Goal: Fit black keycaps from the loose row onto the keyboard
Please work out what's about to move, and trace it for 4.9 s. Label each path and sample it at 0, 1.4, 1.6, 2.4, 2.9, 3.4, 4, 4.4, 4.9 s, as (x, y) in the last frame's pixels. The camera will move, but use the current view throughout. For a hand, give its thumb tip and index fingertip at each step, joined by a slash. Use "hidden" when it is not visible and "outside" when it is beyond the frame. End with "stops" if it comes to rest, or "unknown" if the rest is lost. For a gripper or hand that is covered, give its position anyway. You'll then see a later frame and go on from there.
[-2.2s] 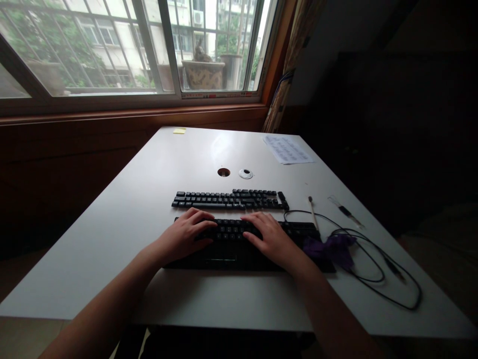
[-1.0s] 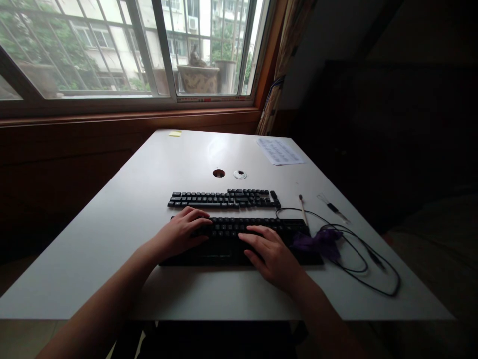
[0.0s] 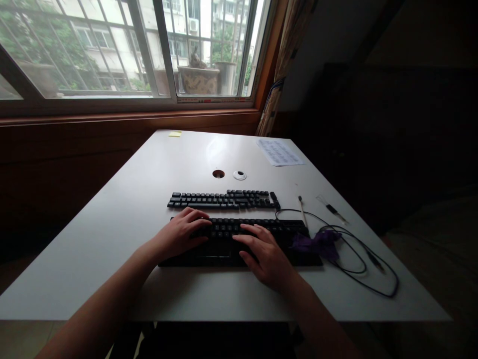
right hand: (245, 252)/(237, 239) (248, 247)/(237, 241) (248, 247)/(237, 240) (250, 246)/(239, 241) (250, 245)/(239, 241) (249, 245)/(239, 241) (249, 246)/(238, 242) (249, 245)/(237, 241) (254, 218)/(244, 212)

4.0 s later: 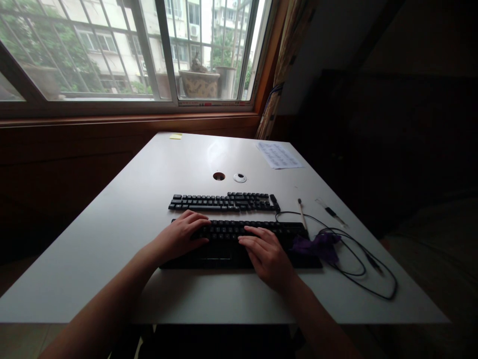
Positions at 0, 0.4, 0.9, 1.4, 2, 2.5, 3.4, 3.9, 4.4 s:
black keycap: (229, 193) (229, 193) (229, 193) (229, 193) (228, 192) (229, 192) (247, 231) (246, 235) (246, 237)
right hand: (249, 248)/(239, 244) (249, 247)/(238, 243) (254, 220)/(244, 214) (237, 194)/(231, 192) (234, 189)/(229, 188) (229, 190)/(227, 188) (251, 233)/(249, 232) (249, 239)/(246, 238) (251, 241)/(246, 241)

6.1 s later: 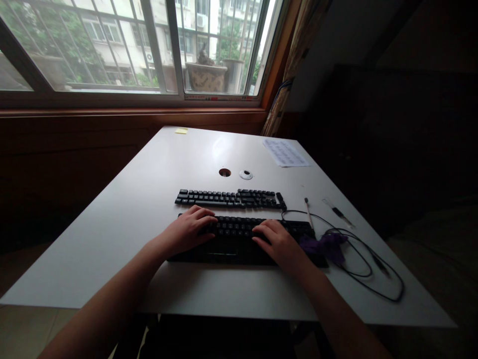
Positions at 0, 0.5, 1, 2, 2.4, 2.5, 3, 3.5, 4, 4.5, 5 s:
right hand: (256, 237)/(254, 234) (260, 242)/(252, 233) (257, 247)/(251, 233) (263, 256)/(256, 243) (262, 255)/(255, 242) (262, 254)/(256, 242) (262, 255)/(255, 242) (262, 255)/(256, 243) (263, 255)/(257, 244) (261, 254)/(257, 244) (259, 229)/(253, 221)

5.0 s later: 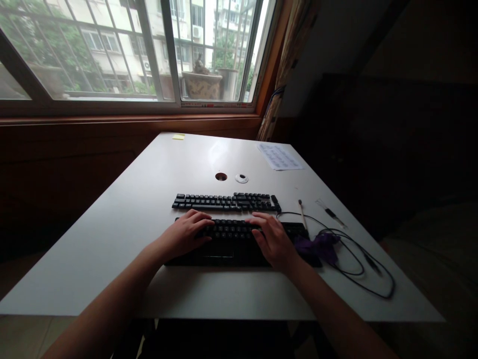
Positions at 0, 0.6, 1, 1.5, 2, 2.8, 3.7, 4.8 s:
black keycap: (236, 194) (236, 194) (233, 192) (233, 191) (234, 190) (255, 234) (259, 235) hidden
right hand: (254, 231)/(249, 223) (240, 194)/(238, 193) (238, 193)/(236, 193) (235, 190)/(233, 187) (235, 193)/(233, 187) (258, 237)/(256, 236) (265, 242)/(259, 238) (253, 267)/(253, 241)

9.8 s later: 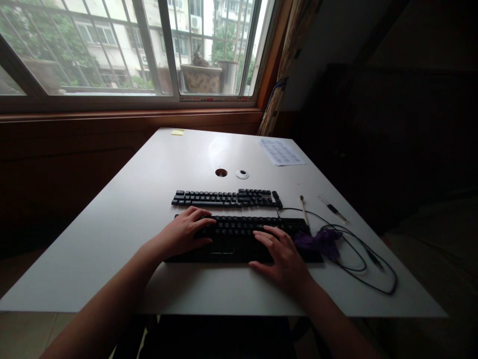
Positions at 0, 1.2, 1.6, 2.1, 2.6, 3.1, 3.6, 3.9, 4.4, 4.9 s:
right hand: (253, 261)/(255, 237) (253, 260)/(255, 238) (253, 260)/(254, 237) (253, 260)/(254, 237) (254, 260)/(257, 235) (272, 220)/(265, 208) (250, 193)/(243, 190) (248, 191)/(242, 189) (243, 184)/(239, 182) (239, 187)/(236, 184)

